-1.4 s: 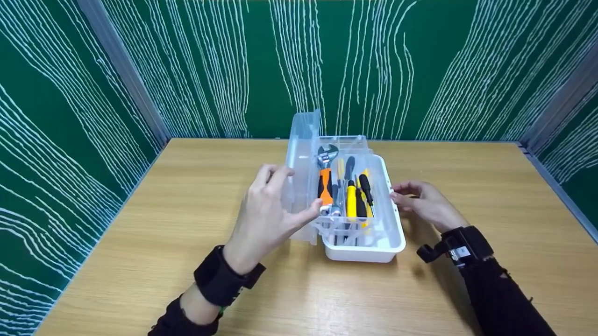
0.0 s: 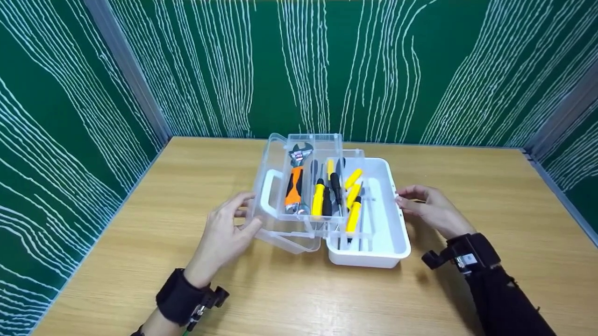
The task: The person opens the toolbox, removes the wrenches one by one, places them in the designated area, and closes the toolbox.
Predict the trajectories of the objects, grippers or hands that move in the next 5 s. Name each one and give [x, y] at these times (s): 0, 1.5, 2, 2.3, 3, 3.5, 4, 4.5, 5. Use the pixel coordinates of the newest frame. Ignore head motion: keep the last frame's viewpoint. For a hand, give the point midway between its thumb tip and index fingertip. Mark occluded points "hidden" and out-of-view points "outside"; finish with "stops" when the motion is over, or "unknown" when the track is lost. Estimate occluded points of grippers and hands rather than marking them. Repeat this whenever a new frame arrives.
left hand: [271, 204] [278, 213] [279, 217] [279, 219] [279, 225] [269, 213] [266, 196] [273, 179] [287, 163]
right hand: [406, 196] [415, 189] [415, 188] [415, 189] [416, 188] [417, 185] [418, 179] [411, 177] [404, 183]

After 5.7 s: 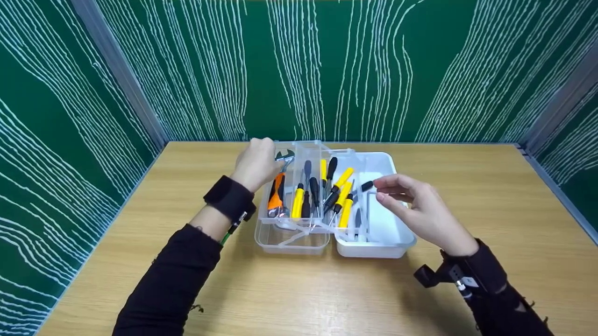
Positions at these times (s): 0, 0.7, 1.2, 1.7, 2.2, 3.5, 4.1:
orange-handled adjustable wrench: [278, 184] [278, 184] [278, 185] [275, 187] [273, 188] [274, 174] [287, 167]
left hand: [293, 160] [298, 159] [299, 160] [300, 158] [300, 158] [294, 150] [304, 143]
right hand: [387, 190] [370, 202] [358, 198] [343, 186] stops

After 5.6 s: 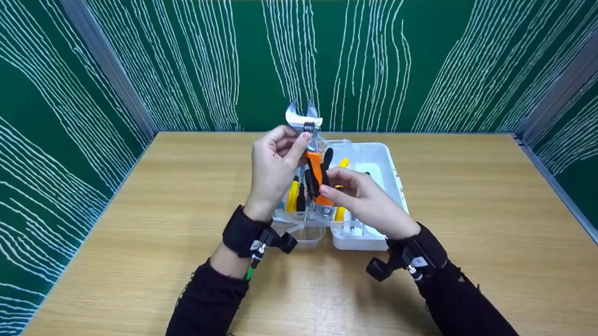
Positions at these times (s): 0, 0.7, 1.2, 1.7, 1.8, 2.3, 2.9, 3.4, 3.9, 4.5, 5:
orange-handled adjustable wrench: [313, 157] [321, 167] [322, 168] [324, 168] [324, 167] [334, 163] [349, 159] [363, 160] [380, 163] [400, 168] [415, 171]
left hand: [321, 133] [328, 142] [329, 143] [330, 144] [331, 144] [330, 141] [326, 145] [321, 146] [314, 145] [309, 146] [305, 145]
right hand: [329, 183] [333, 186] [335, 187] [336, 184] [337, 184] [346, 181] [359, 174] [374, 173] [390, 174] [409, 177] [424, 179]

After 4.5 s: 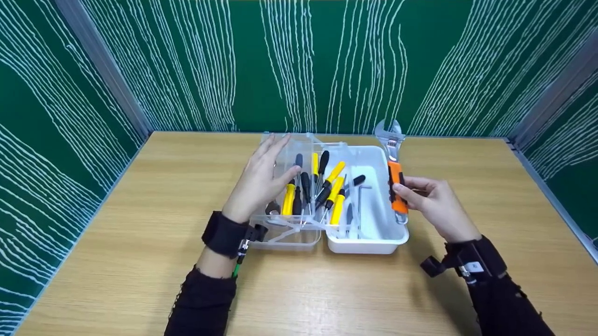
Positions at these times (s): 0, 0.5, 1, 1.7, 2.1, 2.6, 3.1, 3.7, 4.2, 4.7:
orange-handled adjustable wrench: [395, 172] [410, 174] [421, 182] [429, 190] [432, 193] [433, 201] [434, 204] stops
right hand: [404, 181] [419, 183] [429, 188] [438, 196] [441, 197] [446, 202] [448, 204] [446, 206] [445, 209] [446, 213]

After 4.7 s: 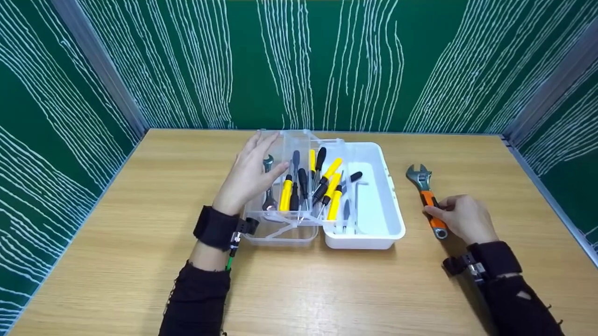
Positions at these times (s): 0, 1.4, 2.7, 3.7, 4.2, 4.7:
left hand: [295, 147] [277, 148] [279, 152] [295, 158] [294, 158] [284, 159]
right hand: [442, 208] [445, 207] [402, 161] [362, 153] [344, 159] [333, 169]

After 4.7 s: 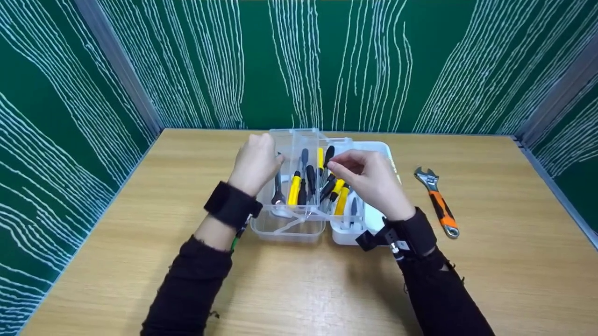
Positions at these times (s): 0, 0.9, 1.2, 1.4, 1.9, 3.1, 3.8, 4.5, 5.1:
silver open-ended wrench: [278, 180] [278, 180] [278, 180] [279, 177] [280, 177] [274, 174] [277, 163] [295, 153] [303, 153]
left hand: [292, 156] [295, 156] [292, 150] [293, 147] [294, 149] [291, 148] [292, 134] [310, 119] [311, 119]
right hand: [341, 165] [341, 165] [340, 166] [338, 167] [332, 170] [331, 171] [326, 169] [316, 174] [315, 173]

